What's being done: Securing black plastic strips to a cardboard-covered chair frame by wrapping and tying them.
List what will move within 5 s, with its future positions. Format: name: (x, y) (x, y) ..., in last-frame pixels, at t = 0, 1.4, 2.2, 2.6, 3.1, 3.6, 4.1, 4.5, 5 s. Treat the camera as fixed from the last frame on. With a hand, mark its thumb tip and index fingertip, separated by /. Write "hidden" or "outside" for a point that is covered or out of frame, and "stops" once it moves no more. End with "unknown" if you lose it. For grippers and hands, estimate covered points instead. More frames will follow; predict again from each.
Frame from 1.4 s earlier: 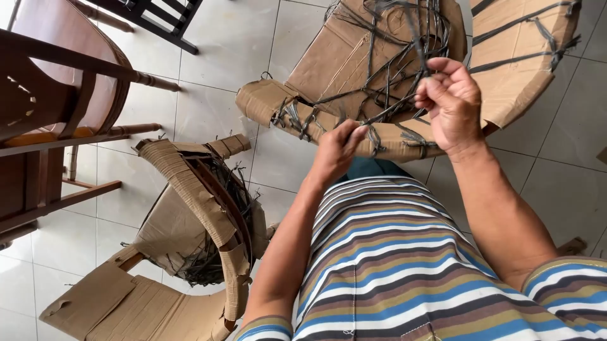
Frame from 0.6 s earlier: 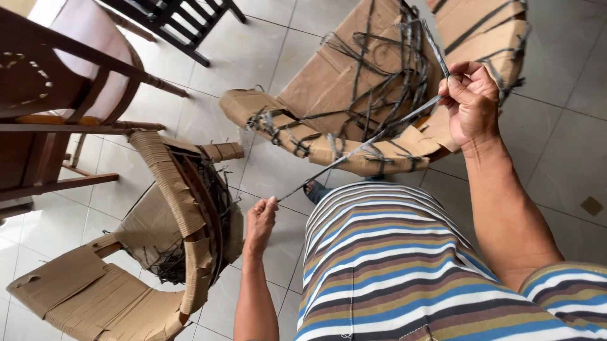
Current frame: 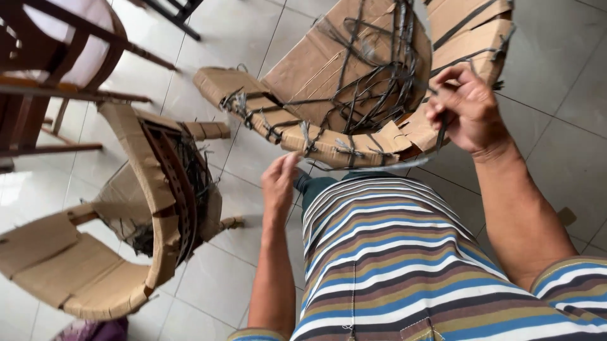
black plastic strip: (417, 161) (375, 143) (398, 112) (398, 104) (343, 127) (341, 134) (336, 115) (321, 133) (320, 138)
left hand: (293, 156)/(302, 152) (320, 167)/(322, 172) (284, 169)/(295, 187) (297, 177)/(304, 182) (332, 170)/(336, 176) (333, 181)/(336, 189) (304, 190)/(303, 196) (307, 165)/(308, 176) (327, 153)/(327, 142)
right hand: (438, 92)/(437, 84) (423, 120)/(425, 123) (422, 104)/(424, 104) (373, 81)/(373, 85) (344, 126)/(344, 131) (338, 131)/(338, 136) (345, 108)/(350, 118) (334, 141)/(334, 146) (323, 145)/(328, 147)

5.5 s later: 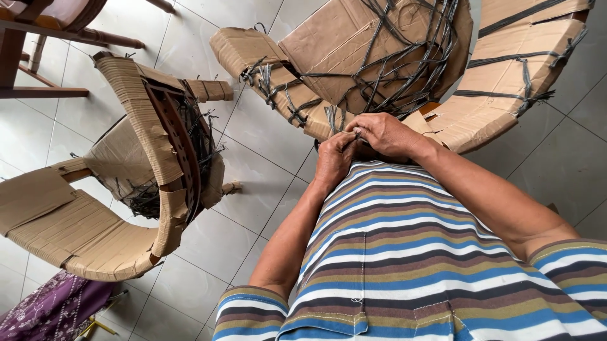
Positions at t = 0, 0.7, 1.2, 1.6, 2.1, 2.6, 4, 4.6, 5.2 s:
left hand: (360, 140)/(361, 136) (334, 126)/(340, 138) (340, 126)/(339, 123) (356, 147)/(346, 150) (352, 153)/(346, 159) (355, 144)/(359, 149) (360, 133)/(362, 128) (347, 126)/(348, 126) (352, 138)/(338, 116)
right hand: (354, 128)/(347, 131) (349, 143)/(350, 136) (355, 143)/(356, 144) (351, 141)/(352, 145) (357, 129)/(362, 131) (365, 127)/(374, 132) (362, 127)/(357, 132) (355, 132)/(356, 130) (356, 130)/(351, 124)

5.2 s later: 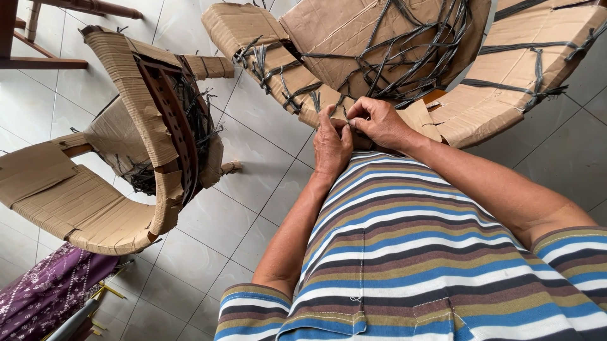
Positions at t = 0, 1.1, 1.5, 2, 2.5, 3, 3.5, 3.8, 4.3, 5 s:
left hand: (348, 129)/(334, 106) (344, 129)/(337, 108) (345, 126)/(346, 121) (348, 129)/(347, 124) (347, 126)/(345, 126) (345, 136)/(344, 136) (329, 131)/(331, 128) (341, 95)/(340, 95) (337, 89)/(335, 95) (334, 86)/(334, 90)
right hand: (352, 121)/(347, 115) (351, 122)/(348, 122) (350, 122)/(349, 125) (351, 123)/(349, 125) (351, 123)/(350, 124) (359, 119)/(362, 119) (380, 110)/(379, 110) (380, 120)/(380, 124) (390, 124)/(389, 124) (386, 99)/(385, 86)

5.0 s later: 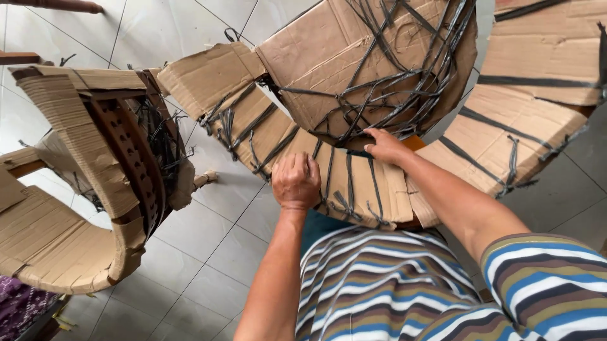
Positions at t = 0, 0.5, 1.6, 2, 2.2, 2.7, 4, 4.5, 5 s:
black plastic strip: hidden (359, 124) (339, 170) (318, 216) (337, 217) (326, 223) (273, 237) (309, 227) (350, 213)
left hand: (307, 157)/(307, 161) (306, 157)/(306, 158) (335, 184)/(322, 158) (315, 214)/(319, 215) (326, 242)/(329, 243) (268, 247)/(273, 248) (143, 200)/(157, 206) (110, 218)/(122, 220) (138, 238)/(152, 228)
right hand: (365, 146)/(365, 130) (349, 139)/(351, 122) (342, 221)/(330, 215) (334, 226)/(323, 207) (354, 190)/(336, 177) (483, 163)/(485, 155) (346, 252)/(343, 258) (447, 217)/(448, 233) (523, 178)/(522, 193)

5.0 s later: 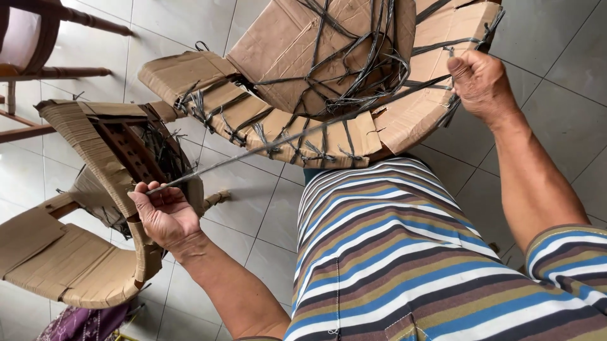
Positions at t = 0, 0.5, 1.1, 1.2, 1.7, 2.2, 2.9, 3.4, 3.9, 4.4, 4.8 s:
black plastic strip: (303, 134) (339, 116) (375, 91) (334, 130) (312, 141) (321, 165) (357, 166) (538, 57) (578, 64) (602, 57) (552, 1)
left hand: (130, 193)/(142, 186) (175, 180)/(182, 181) (314, 129)/(312, 123) (321, 122)/(320, 117) (252, 156)/(260, 165) (262, 183)/(274, 193) (286, 190)/(286, 189) (430, 103)/(423, 100) (526, 66)/(522, 62) (406, 90)/(406, 91) (387, 59)/(385, 61)
right hand: (448, 62)/(461, 83) (495, 28)/(501, 52) (339, 141)/(319, 108) (325, 146)/(308, 135) (362, 121)/(363, 127) (373, 143)/(376, 151) (424, 142)/(424, 149) (579, 51)/(570, 61) (542, 81)/(523, 54) outside outside

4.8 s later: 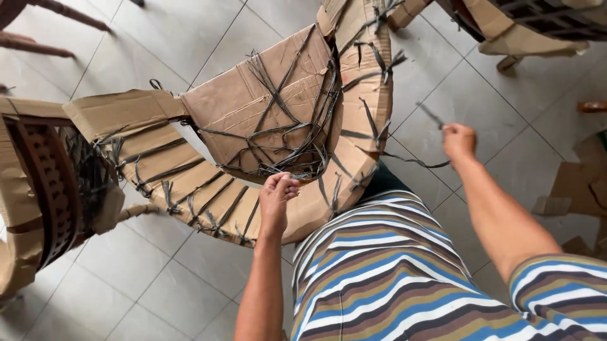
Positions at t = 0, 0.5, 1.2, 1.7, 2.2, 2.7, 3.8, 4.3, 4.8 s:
black plastic strip: (438, 159) (374, 140) (335, 113) (359, 96) (377, 111) (394, 111) (385, 111) (381, 102) (377, 101)
left hand: (287, 175)/(289, 174) (337, 127)/(335, 129) (317, 98)/(326, 103) (362, 77)/(360, 95) (372, 115)/(373, 121) (392, 118)/(395, 111) (394, 119)/(396, 116) (380, 99)/(390, 122) (375, 97)/(380, 112)
right hand: (445, 129)/(442, 128) (385, 125)/(382, 129) (389, 129)/(386, 133) (399, 115)/(396, 120) (410, 113)/(406, 120) (401, 115)/(402, 123) (387, 105)/(391, 111) (386, 102)/(382, 99) (399, 88)/(394, 87)

